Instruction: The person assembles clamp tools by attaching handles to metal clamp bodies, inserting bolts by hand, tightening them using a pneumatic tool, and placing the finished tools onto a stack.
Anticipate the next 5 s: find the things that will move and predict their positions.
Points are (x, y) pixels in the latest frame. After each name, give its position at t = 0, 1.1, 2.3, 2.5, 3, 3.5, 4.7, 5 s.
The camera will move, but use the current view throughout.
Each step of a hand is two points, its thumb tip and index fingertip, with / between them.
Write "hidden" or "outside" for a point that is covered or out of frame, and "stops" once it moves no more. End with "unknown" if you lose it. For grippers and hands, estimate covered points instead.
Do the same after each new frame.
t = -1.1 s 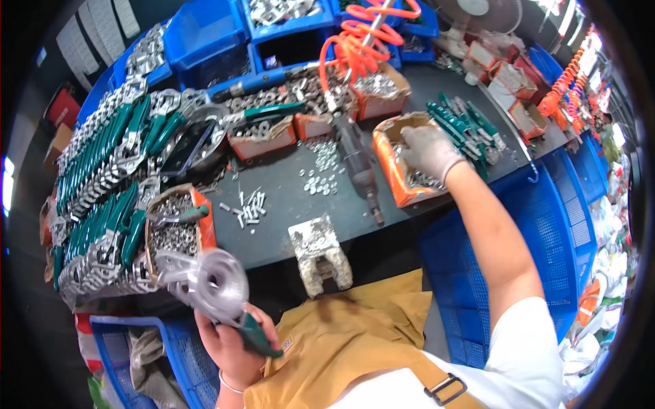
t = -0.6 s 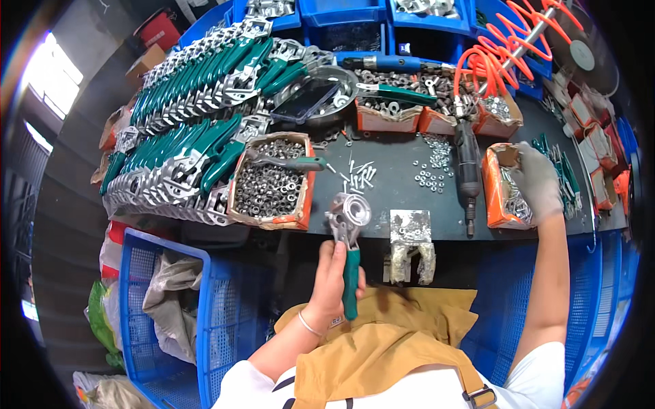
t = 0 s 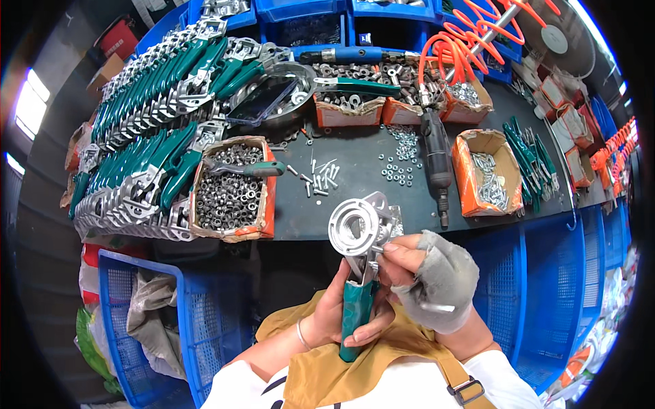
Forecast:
metal clamp tool with green handle: (361, 268) (353, 271) (362, 270) (365, 278) (376, 284) (378, 278) (368, 278) (378, 253)
small silver bolt: (378, 248) (380, 248) (385, 246) (390, 260) (397, 260) (404, 260) hidden hidden
left hand: (336, 256)/(397, 286) (325, 257)/(372, 279) (344, 257)/(377, 285) (347, 257)/(376, 293) (361, 265)/(383, 306) (365, 256)/(393, 297) (351, 256)/(382, 300) (363, 262)/(373, 233)
right hand: (390, 267)/(392, 246) (390, 247)/(391, 249) (391, 243)/(383, 259) (390, 278)/(411, 258) (390, 280)/(416, 263) (396, 274)/(408, 259) (389, 272)/(401, 256) (379, 263)/(384, 229)

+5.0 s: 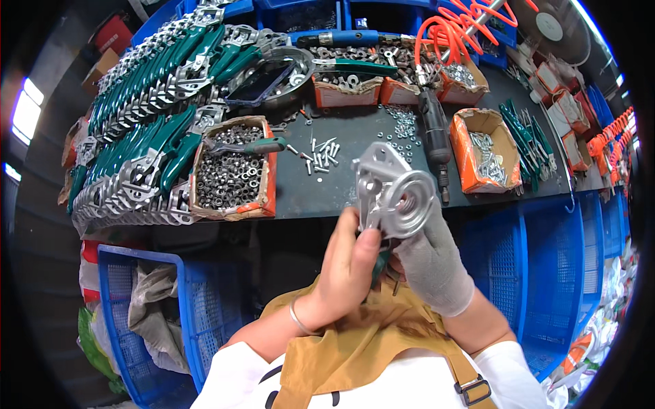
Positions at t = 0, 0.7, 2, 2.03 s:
metal clamp tool with green handle: (383, 223) (329, 194) (390, 210) (388, 211)
black pneumatic screwdriver: (435, 131) (435, 131) (524, 195) (520, 197)
left hand: (369, 231)/(376, 205) (312, 185)/(350, 215) (405, 230)/(388, 209) (405, 232)/(389, 212)
right hand: (385, 232)/(387, 199) (370, 283)/(376, 251) (508, 212)/(554, 120) (501, 219)/(549, 126)

